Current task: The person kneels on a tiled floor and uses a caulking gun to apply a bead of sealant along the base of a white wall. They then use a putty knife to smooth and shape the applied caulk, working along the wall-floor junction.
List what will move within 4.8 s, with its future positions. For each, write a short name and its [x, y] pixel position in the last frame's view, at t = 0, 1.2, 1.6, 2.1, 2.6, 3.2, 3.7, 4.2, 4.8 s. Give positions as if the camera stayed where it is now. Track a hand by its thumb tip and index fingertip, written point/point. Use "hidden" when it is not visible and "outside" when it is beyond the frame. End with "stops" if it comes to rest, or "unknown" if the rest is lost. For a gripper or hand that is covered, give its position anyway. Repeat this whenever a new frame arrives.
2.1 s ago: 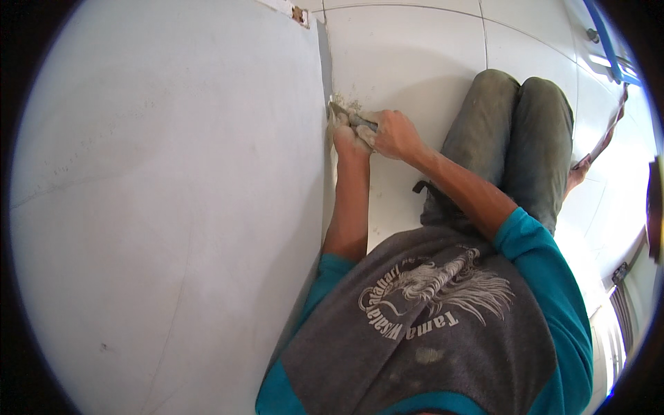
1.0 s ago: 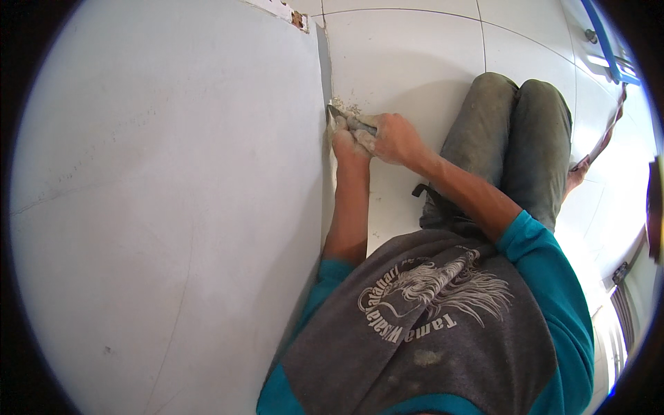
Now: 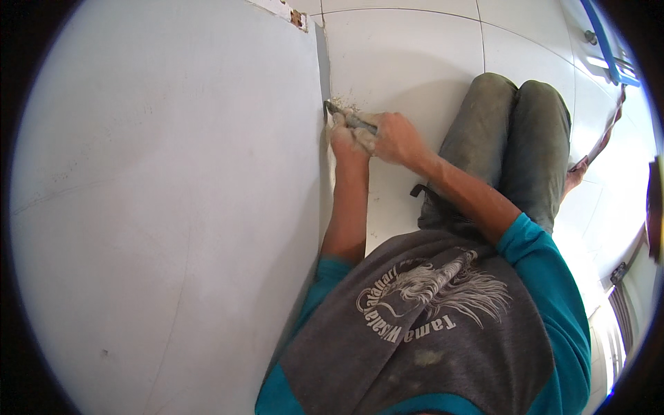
metal putty knife: [351, 118] [350, 115] [349, 115] [377, 99] [449, 99] hidden [613, 242] [634, 189] [390, 139]
left hand: [334, 112]/[345, 104] [334, 111]/[345, 101] [332, 111]/[343, 102] [355, 128]/[341, 121] [387, 159]/[372, 146] [386, 156]/[370, 143] [378, 154]/[363, 142] [359, 145]/[356, 132] [359, 145]/[353, 118]
right hand: [359, 134]/[357, 122] [358, 127]/[354, 117] [356, 129]/[353, 121] [386, 106]/[380, 94] [468, 121]/[451, 106] unknown

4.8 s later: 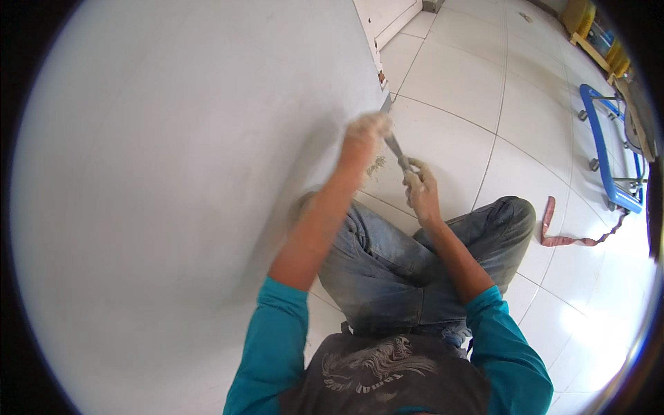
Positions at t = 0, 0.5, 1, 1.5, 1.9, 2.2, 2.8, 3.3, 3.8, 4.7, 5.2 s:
metal putty knife: [402, 160] [388, 173] [379, 195] [375, 176] [361, 181] [361, 183] [364, 178] [363, 178] [363, 175] stops
left hand: [383, 117]/[386, 117] [375, 160]/[372, 168] [373, 183]/[372, 189] [373, 175]/[370, 172] [363, 183]/[357, 179] [366, 184]/[359, 181] [368, 183]/[361, 180] [368, 182]/[360, 180] [368, 180]/[359, 176] [360, 178]/[355, 176] [360, 181]/[357, 179]
right hand: [407, 170]/[406, 156] [394, 187]/[392, 179] [389, 205]/[383, 194] [375, 167]/[376, 163] [357, 176]/[359, 168] [358, 178]/[357, 169] [361, 174]/[361, 166] [360, 175]/[360, 168] [361, 172]/[360, 164] stops

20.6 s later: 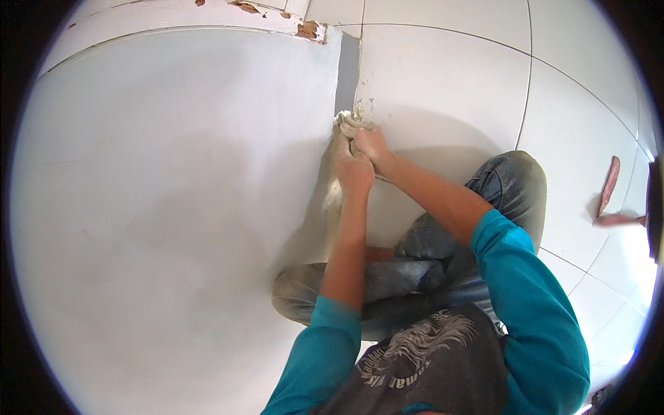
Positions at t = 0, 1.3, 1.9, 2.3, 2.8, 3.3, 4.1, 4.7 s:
left hand: [356, 145]/[342, 134] [355, 143]/[342, 131] [356, 145]/[343, 132] [355, 144]/[341, 133] [354, 139]/[340, 130] [354, 139]/[341, 129] [356, 139]/[341, 128] [338, 139]/[330, 127]
right hand: [340, 130]/[340, 125] [338, 127]/[338, 120] [339, 127]/[339, 127] [337, 127]/[337, 122] [337, 126]/[337, 123] [338, 128]/[338, 128] [339, 124]/[340, 124] [392, 95]/[390, 99]

